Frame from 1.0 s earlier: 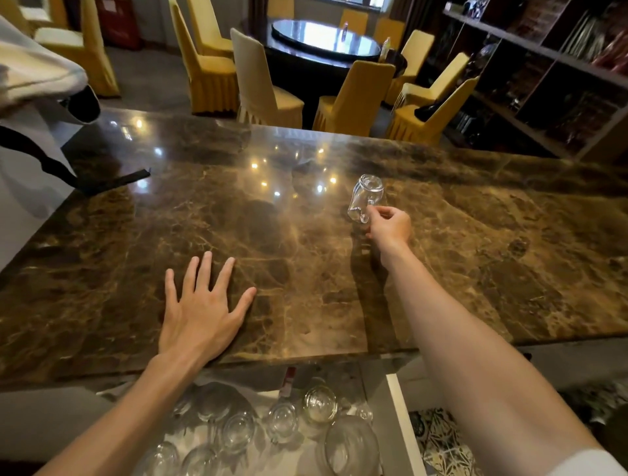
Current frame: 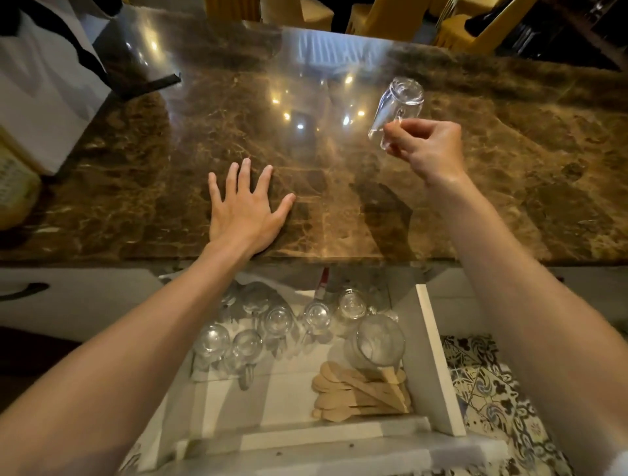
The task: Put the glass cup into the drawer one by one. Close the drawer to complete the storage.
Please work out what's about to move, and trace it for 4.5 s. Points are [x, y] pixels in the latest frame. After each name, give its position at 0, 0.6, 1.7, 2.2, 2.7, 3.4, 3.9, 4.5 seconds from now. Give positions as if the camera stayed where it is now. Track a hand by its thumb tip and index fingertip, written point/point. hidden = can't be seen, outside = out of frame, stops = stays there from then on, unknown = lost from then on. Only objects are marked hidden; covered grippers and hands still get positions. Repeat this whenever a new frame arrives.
small clear glass cup with handle: [396, 111] [304, 339] [272, 377] [270, 381] [270, 381] [270, 381] [270, 381] hidden
white drawer with black handle: [304, 378] [304, 378] [304, 378] [304, 378] [304, 378] [307, 375] [312, 343] [307, 302]
right hand: [382, 131]/[384, 133] [319, 392]/[316, 379] [298, 392]/[298, 390] [317, 368]/[306, 363] outside [337, 447]/[309, 432] [336, 390]/[307, 376] [333, 309]/[311, 310]

